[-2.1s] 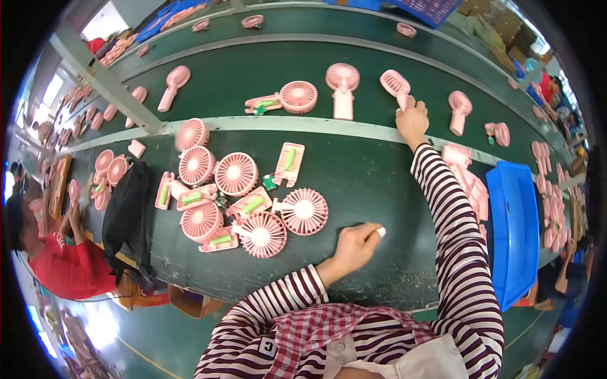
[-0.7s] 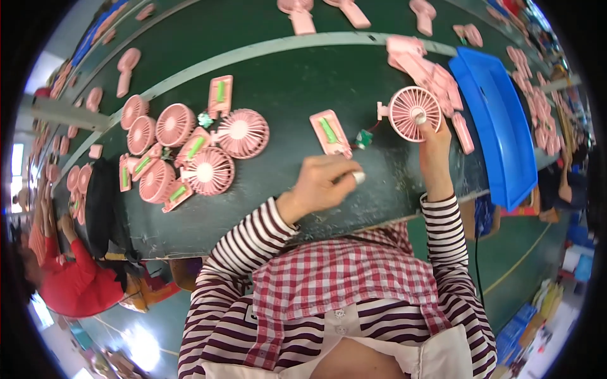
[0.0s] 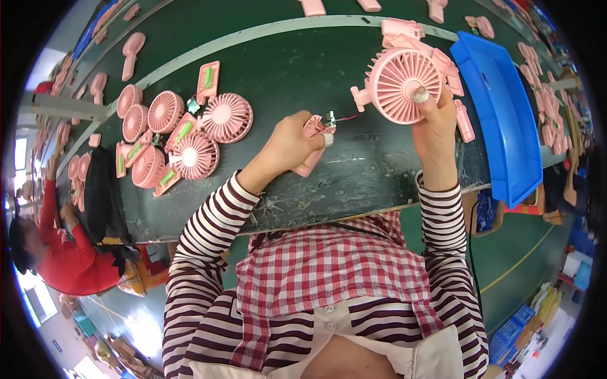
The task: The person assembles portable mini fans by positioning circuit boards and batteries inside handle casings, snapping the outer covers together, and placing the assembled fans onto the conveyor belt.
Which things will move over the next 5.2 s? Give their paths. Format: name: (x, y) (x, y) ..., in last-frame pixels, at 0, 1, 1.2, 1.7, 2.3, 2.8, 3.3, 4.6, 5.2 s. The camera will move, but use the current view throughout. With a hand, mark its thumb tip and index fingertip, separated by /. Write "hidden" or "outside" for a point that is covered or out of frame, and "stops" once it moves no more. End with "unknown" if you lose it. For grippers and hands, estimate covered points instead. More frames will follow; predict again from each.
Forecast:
round pink fan head: (405, 85) (334, 118) (335, 115) (287, 90) (319, 104) (317, 107) (305, 101) stops
pink handle casing with green battery: (309, 150) (307, 187) (312, 187) (285, 161) (306, 180) (306, 179) (304, 169) (313, 170) (314, 172)
left hand: (327, 139)/(323, 133) (328, 172)/(330, 159) (324, 157)/(327, 156) (285, 122)/(297, 131) (309, 147)/(320, 148) (309, 148)/(320, 150) (298, 133)/(314, 134) (290, 129)/(311, 128) (293, 132)/(311, 135)
right hand: (415, 88)/(415, 66) (333, 111)/(327, 98) (334, 109)/(328, 97) (339, 140)/(337, 125) (312, 151)/(305, 137) (318, 152)/(310, 144) (322, 154)/(318, 147) (328, 137)/(322, 132) (329, 143)/(319, 138)

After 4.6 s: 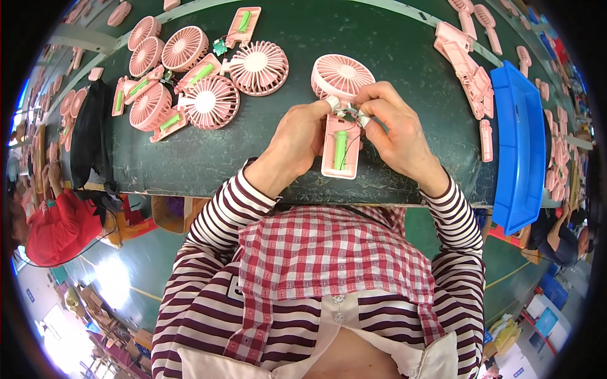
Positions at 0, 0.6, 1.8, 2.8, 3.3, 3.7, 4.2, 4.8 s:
round pink fan head: (343, 78) (344, 78) (341, 85) (324, 60) (336, 66) (317, 62) (330, 71) (326, 81)
pink handle casing with green battery: (340, 148) (342, 150) (339, 156) (340, 133) (345, 136) (336, 132) (341, 140) (339, 150)
pink handle cover: (487, 140) (487, 140) (487, 140) (487, 140) (487, 140) (487, 140) (466, 127) (383, 121)
left hand: (328, 99)/(348, 104) (331, 103)/(347, 112) (340, 128)/(346, 128) (337, 105)/(342, 97) (345, 112)/(349, 99) (330, 106)/(335, 95) (335, 110)/(341, 111) (333, 119)/(341, 120)
right hand: (369, 119)/(366, 112) (368, 125)/(361, 117) (360, 135)/(358, 129) (353, 119)/(357, 99) (348, 119)/(343, 98) (371, 120)/(379, 91) (463, 138)/(472, 121) (387, 138)/(395, 106)

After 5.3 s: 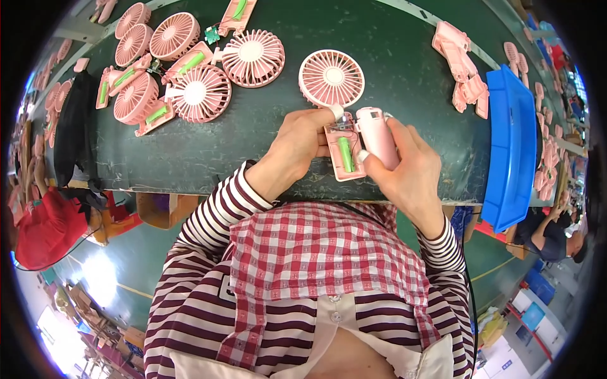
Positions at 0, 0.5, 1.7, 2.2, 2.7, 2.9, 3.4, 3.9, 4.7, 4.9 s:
round pink fan head: (331, 79) (337, 79) (333, 57) (337, 60) (335, 57) (338, 46) outside outside stops
pink handle casing with green battery: (345, 150) (338, 138) (350, 139) (349, 141) (348, 139) (349, 125) outside outside stops
pink handle cover: (377, 137) (351, 137) (355, 132) (352, 133) (352, 130) (352, 118) outside outside stops
round pink fan head: hidden hidden hidden hidden hidden hidden outside outside outside (351, 5)
left hand: (335, 109)/(345, 117) (332, 99)/(351, 114) (349, 102)/(357, 100) (351, 106)/(358, 101) (354, 120)/(359, 99) (354, 102)/(359, 89) (350, 86)/(353, 85) (357, 92)/(359, 87) outside outside
right hand: (376, 154)/(391, 120) (349, 155)/(364, 121) (348, 138)/(350, 129) (344, 140)/(342, 129) (344, 136)/(344, 123) (349, 123)/(345, 110) outside outside outside (367, 13)/(358, 0)

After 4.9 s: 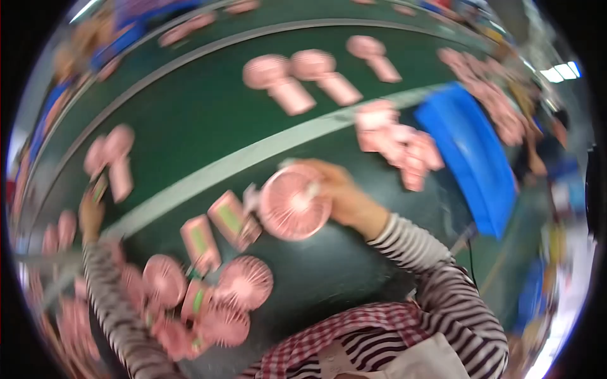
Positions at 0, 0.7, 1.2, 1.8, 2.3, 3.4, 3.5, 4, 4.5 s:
round pink fan head: (294, 202) (343, 246) (378, 250) (393, 255) (414, 213) (344, 260) (345, 260) (320, 254) (337, 277)
pink handle casing with green battery: (233, 219) (261, 227) (261, 227) (288, 241) (306, 264) (344, 306) (343, 307) (324, 301) (340, 297)
pink fan head with wired open handle: (97, 163) (98, 210) (131, 264) (136, 260) stops
left hand: (92, 206)/(94, 188) (87, 235)/(83, 220) (144, 346)/(130, 327) (282, 238)/(299, 215) (317, 265)/(309, 261) (358, 295)/(353, 285) (356, 293)/(352, 286) (329, 280)/(333, 278) (334, 271)/(346, 275)
right hand: (309, 190)/(289, 164) (346, 242)/(344, 215) (377, 239)/(380, 213) (389, 247)/(397, 206) (419, 200)/(411, 166) (347, 222)/(337, 231) (348, 222)/(339, 231) (355, 231)/(352, 219) (354, 287)/(353, 280)

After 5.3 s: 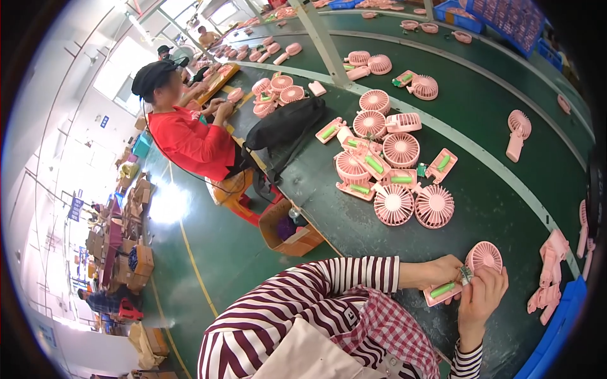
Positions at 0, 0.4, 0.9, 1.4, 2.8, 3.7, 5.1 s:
round pink fan head: (484, 260) (483, 261) (479, 247) (481, 251) (475, 254) (473, 257) (469, 227)
pink handle casing with green battery: (443, 290) (441, 294) (444, 291) (449, 293) (443, 299) (439, 301) (445, 277)
left hand: (461, 281)/(465, 287) (463, 271)/(467, 281) (462, 263)/(466, 275) (467, 258)/(472, 271) (462, 266)/(462, 278) (452, 284)/(454, 287) (454, 261)/(459, 259)
right hand: (471, 284)/(475, 279) (467, 295)/(472, 287) (455, 296)/(460, 292) (474, 286)/(478, 280) (460, 295)/(464, 286) (456, 297)/(460, 293) (493, 267)/(507, 253)

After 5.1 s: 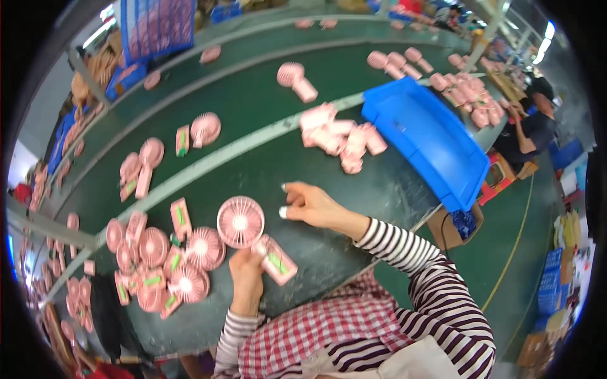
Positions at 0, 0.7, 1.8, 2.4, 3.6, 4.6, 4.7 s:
round pink fan head: (240, 222) (249, 228) (255, 226) (259, 229) (261, 227) (254, 224) (254, 225)
pink handle casing with green battery: (275, 261) (277, 269) (289, 267) (285, 268) (289, 267) (293, 269) (294, 270)
pink handle cover: hidden (284, 195) (302, 188) (292, 263) stops
pink handle cover: hidden (272, 177) (280, 195) stops
left hand: (263, 248)/(266, 240) (266, 255)/(270, 251) (273, 252)/(279, 248) (263, 243)/(281, 245) (278, 243)/(288, 243) (274, 249)/(281, 242) (275, 251)/(282, 243)
right hand: (288, 209)/(286, 187) (286, 210)/(273, 189) (310, 202)/(305, 175) (302, 275)/(294, 248) (298, 275)/(292, 250) (288, 270)/(289, 265) (288, 272)/(288, 266)

